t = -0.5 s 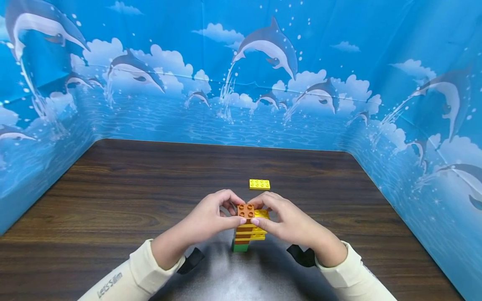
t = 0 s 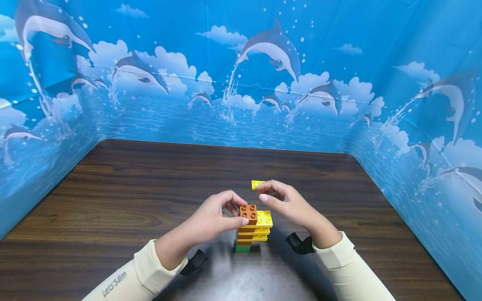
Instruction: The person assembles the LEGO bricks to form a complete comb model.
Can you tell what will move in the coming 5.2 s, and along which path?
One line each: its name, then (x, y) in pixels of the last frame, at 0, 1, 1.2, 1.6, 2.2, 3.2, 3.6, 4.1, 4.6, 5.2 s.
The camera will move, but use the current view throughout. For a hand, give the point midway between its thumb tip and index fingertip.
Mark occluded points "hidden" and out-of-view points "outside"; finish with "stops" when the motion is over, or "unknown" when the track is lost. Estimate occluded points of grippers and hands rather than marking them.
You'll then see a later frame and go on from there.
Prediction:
flat yellow LEGO plate: (261, 185) (261, 185) (261, 185) (261, 185) (261, 185) (263, 179) (263, 177) (268, 183) (267, 196) (260, 205)
right hand: (253, 194) (256, 178) (256, 180) (257, 184) (256, 185) (259, 180) (258, 179) (263, 186) (262, 198) (255, 208)

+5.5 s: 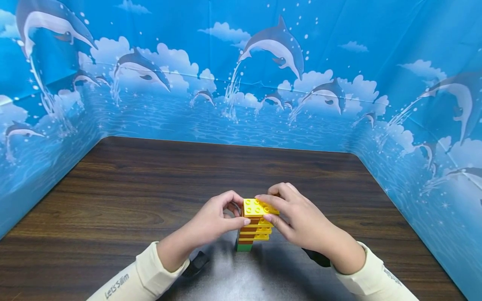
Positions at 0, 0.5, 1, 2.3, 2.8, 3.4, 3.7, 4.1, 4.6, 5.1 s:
left hand: (242, 214) (243, 214) (242, 213) (243, 212) (243, 212) (243, 211) (239, 209) (239, 222) (240, 228) (240, 229)
right hand: (255, 208) (255, 210) (253, 211) (254, 213) (253, 213) (253, 211) (261, 208) (263, 215) (260, 221) (257, 222)

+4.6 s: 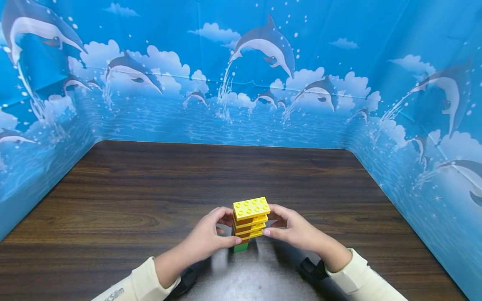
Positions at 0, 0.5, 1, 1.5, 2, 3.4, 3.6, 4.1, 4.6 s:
flat yellow LEGO plate: (252, 207) (251, 207) (250, 204) (247, 191) (246, 180) (242, 171) (243, 172) (242, 174) (243, 177)
orange, yellow and green LEGO comb model: (246, 231) (246, 231) (245, 228) (245, 220) (243, 212) (240, 200) stops
left hand: (234, 228) (234, 229) (234, 226) (232, 218) (231, 209) (228, 196) stops
right hand: (254, 220) (251, 222) (250, 221) (249, 215) (248, 208) (246, 197) stops

